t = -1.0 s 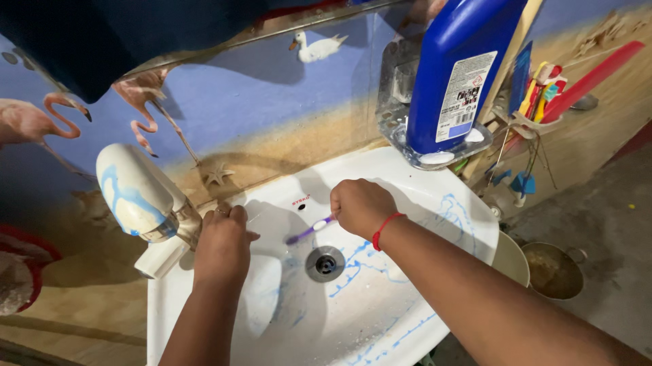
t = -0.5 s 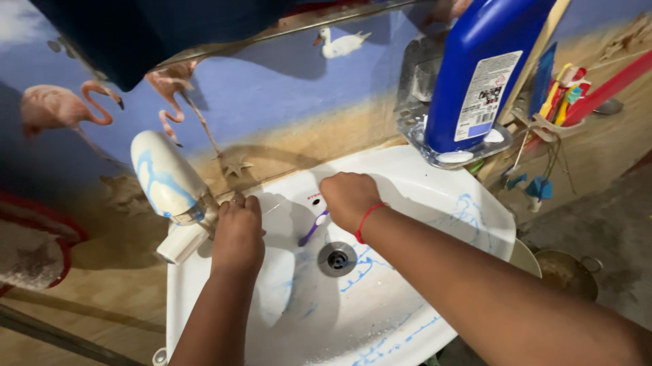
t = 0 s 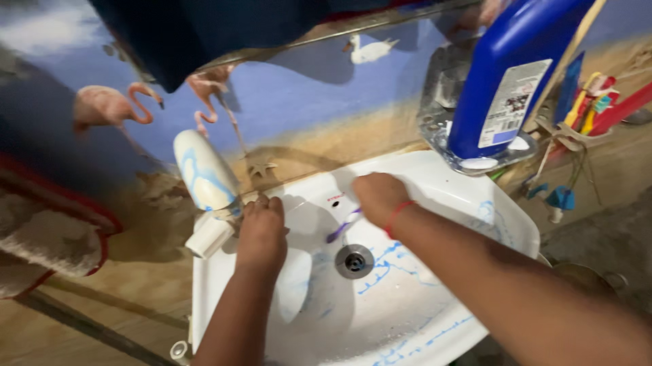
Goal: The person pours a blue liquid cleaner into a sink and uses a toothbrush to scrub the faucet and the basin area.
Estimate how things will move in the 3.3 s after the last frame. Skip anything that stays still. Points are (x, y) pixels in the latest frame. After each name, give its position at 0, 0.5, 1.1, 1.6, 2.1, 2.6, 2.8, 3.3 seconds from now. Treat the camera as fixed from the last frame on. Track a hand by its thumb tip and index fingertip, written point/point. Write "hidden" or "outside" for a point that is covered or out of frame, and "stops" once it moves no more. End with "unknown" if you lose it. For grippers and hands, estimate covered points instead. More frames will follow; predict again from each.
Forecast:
purple toothbrush: (350, 219) (369, 213) (356, 180) (331, 200) (333, 195) (294, 185) (286, 209) (275, 177)
left hand: (282, 229)/(276, 211) (290, 227)/(284, 204) (289, 219)/(288, 201) (287, 223)/(287, 207) (281, 227)/(281, 209) (274, 229)/(275, 206) (268, 229)/(268, 209) (258, 212)/(227, 197)
right hand: (366, 194)/(363, 196) (390, 199)/(391, 200) (383, 186)/(383, 188) (359, 203)/(361, 205) (354, 200)/(354, 201) (324, 200)/(320, 203) (308, 219)/(303, 222) (299, 193)/(293, 197)

